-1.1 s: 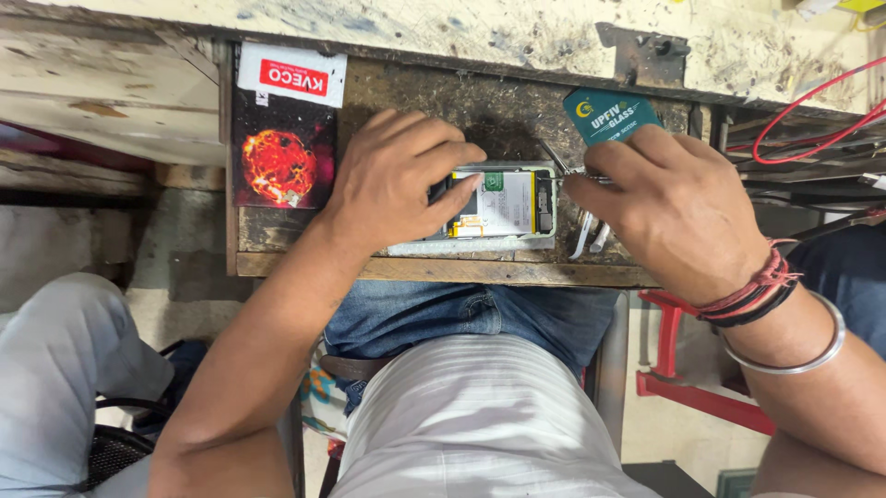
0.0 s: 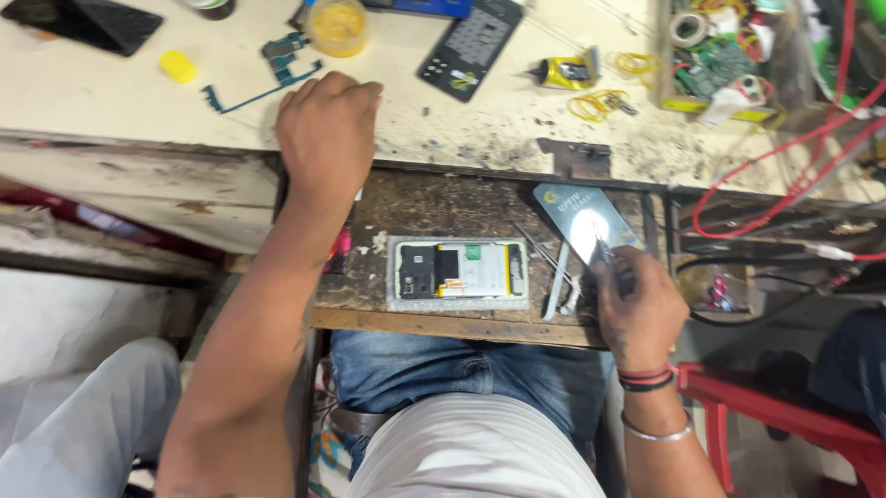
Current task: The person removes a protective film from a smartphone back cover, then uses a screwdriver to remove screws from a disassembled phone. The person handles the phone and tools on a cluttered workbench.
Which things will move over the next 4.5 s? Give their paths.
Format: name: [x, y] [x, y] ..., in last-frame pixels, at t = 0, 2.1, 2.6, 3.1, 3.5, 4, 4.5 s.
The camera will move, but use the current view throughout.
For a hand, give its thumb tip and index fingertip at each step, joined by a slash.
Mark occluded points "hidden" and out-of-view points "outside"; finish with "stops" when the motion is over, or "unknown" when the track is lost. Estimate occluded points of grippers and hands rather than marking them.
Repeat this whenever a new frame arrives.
silver precision screwdriver: [611, 266] [585, 282] [585, 282] [585, 282] [585, 282] [585, 282] [577, 280]
right hand: [601, 266]/[618, 254] [594, 396]/[634, 372] [587, 370]/[634, 348] [596, 348]/[655, 324] [587, 390]/[651, 369] [652, 373]/[666, 357] [566, 291]/[569, 276]

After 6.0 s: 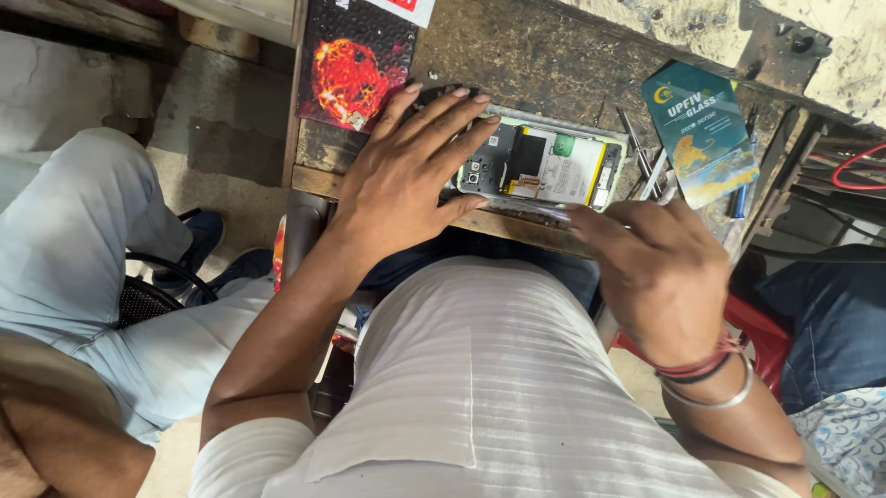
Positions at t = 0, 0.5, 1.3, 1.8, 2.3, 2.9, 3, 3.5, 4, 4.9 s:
opened smartphone with exposed battery: [537, 163] [541, 163] [543, 153] [522, 149] [529, 149] [536, 149] [537, 151] [533, 154] [531, 158] [520, 164]
pale green phone midframe: [532, 162] [534, 162] [535, 151] [508, 146] [515, 146] [528, 144] [528, 144] [524, 149] [519, 153] [511, 161]
silver precision screwdriver: [556, 213] [539, 204] hidden hidden hidden [575, 182] [587, 184] [647, 204] [661, 195] [685, 200]
left hand: [482, 204]/[492, 119] [485, 205]/[492, 126] [485, 200]/[490, 123] [484, 198]/[490, 122] [483, 198]/[490, 122] [492, 194]/[499, 181] [491, 191]/[497, 184] [486, 192]/[486, 179] [491, 194]/[489, 176] outside
right hand: [597, 234]/[572, 213] [566, 225]/[546, 199] [524, 244]/[521, 229] [527, 234]/[529, 220] [550, 210]/[552, 193] [579, 196]/[571, 180] [593, 195]/[586, 179] [644, 214]/[651, 194] [654, 203]/[668, 186] [674, 199]/[691, 189]

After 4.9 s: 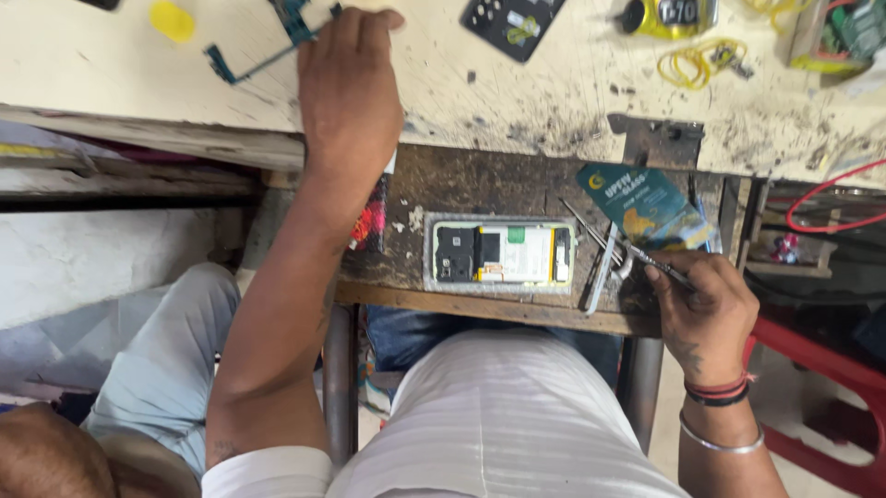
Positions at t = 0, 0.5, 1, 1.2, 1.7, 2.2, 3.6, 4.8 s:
opened smartphone with exposed battery: [503, 255] [509, 257] [520, 242] [514, 235] [510, 230] [459, 256] [513, 274] [508, 302]
pale green phone midframe: [494, 253] [500, 256] [517, 247] [514, 244] [510, 230] [469, 254] [524, 272] [512, 306]
silver precision screwdriver: [662, 267] [658, 266] [643, 264] stops
left hand: [376, 55]/[388, 28] [477, 299]/[474, 223] [468, 270]/[485, 224] [456, 257]/[482, 230] [472, 290]/[482, 264] [482, 294]/[448, 227] [525, 289]/[533, 264] [521, 316]/[534, 298]
right hand: [652, 268]/[663, 257] [646, 266]/[663, 251] [617, 276]/[636, 259] [567, 275]/[578, 236] [505, 328]/[505, 294] [492, 349]/[512, 336] [507, 367]/[488, 349] [537, 302]/[547, 265]

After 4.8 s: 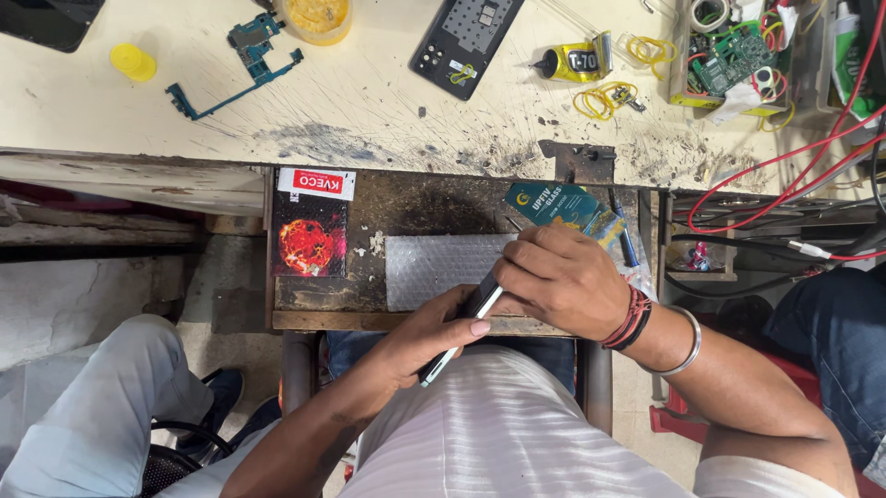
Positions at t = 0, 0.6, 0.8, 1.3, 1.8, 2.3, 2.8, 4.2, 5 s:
opened smartphone with exposed battery: [468, 318] [469, 316] [468, 316] [466, 324] [468, 332] [461, 320] [481, 316] [480, 344] [479, 349]
pale green phone midframe: [472, 321] [469, 316] [468, 316] [466, 324] [468, 332] [458, 326] [478, 324] [477, 354] [475, 358]
left hand: [481, 325]/[492, 312] [474, 317]/[500, 311] [472, 316]/[503, 314] [469, 321]/[504, 325] [467, 329]/[502, 334] [448, 320]/[499, 324] [459, 300]/[507, 308] [447, 327]/[503, 325] [448, 333]/[502, 330]
right hand: [495, 307]/[500, 272] [507, 290]/[517, 259] [505, 293]/[517, 260] [502, 299]/[519, 267] [509, 303]/[524, 277] [505, 291]/[530, 271] [522, 288]/[540, 259] [514, 293]/[523, 290] [514, 299]/[519, 305]

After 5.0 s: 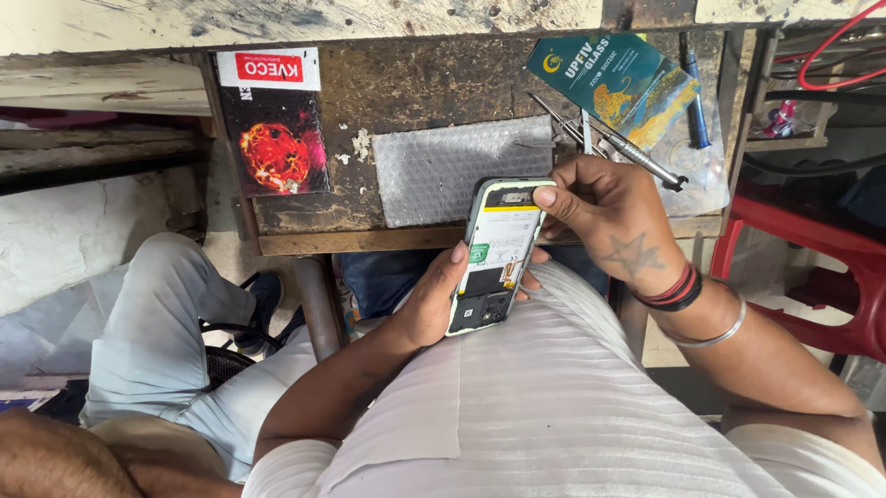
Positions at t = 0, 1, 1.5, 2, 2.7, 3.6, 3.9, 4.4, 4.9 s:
opened smartphone with exposed battery: [498, 256] [488, 258] [475, 263] [462, 256] [419, 186] [410, 164] [415, 173] [419, 177] [422, 170]
pale green phone midframe: [494, 267] [486, 271] [477, 276] [468, 270] [431, 200] [427, 176] [433, 185] [437, 188] [438, 174]
left hand: [460, 243]/[525, 232] [437, 249]/[495, 233] [420, 250]/[492, 227] [407, 242]/[492, 208] [343, 188]/[431, 130] [330, 186]/[389, 105] [327, 189]/[402, 109] [333, 194]/[415, 114] [345, 196]/[428, 115]
right hand: [541, 194]/[547, 201] [516, 240]/[520, 232] [499, 290]/[516, 261] [492, 299]/[517, 270] [490, 251]/[511, 235] [489, 223]/[504, 208] [491, 237]/[496, 200] [483, 241]/[486, 192] [489, 226]/[487, 190]

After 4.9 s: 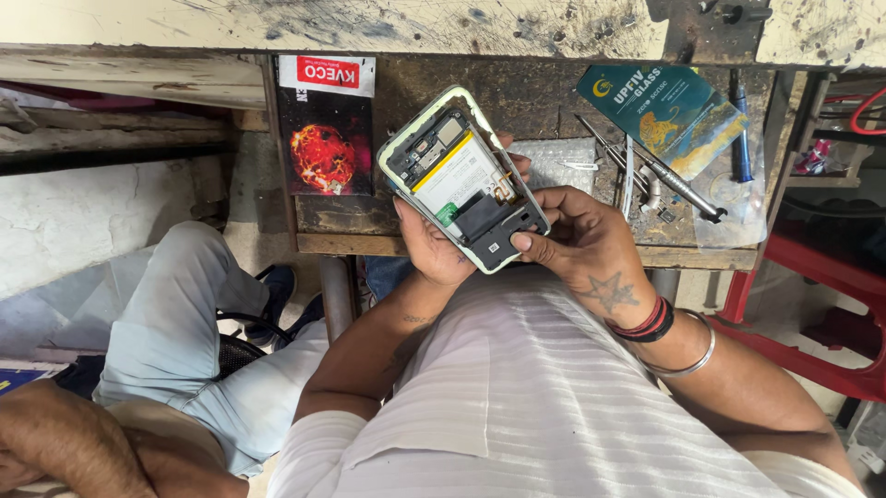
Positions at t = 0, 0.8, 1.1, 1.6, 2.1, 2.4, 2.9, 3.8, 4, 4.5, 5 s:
opened smartphone with exposed battery: [461, 184] [456, 176] [461, 176] [484, 177] [546, 294] [575, 305] [562, 373] [518, 386] stops
pale green phone midframe: [468, 187] [620, 132] outside outside outside outside hidden hidden hidden hidden hidden
left hand: [387, 202]/[471, 133] [392, 177]/[458, 114] [414, 164]/[469, 109] [444, 146]/[491, 119] [549, 237]/[599, 205] [446, 294]/[514, 228] [518, 377]/[507, 324] [492, 389]/[485, 346] [491, 384]/[485, 345] [496, 388]/[490, 350] [499, 385]/[490, 346]
right hand: [520, 243]/[520, 208] [661, 196]/[684, 189] [716, 83]/[715, 60] [653, 105]/[683, 62] [617, 289]/[594, 285] [618, 319]/[638, 306] [593, 386]/[607, 380] [559, 434]/[557, 394] [553, 402]/[549, 382] [548, 405]/[542, 387] [548, 403]/[543, 385]

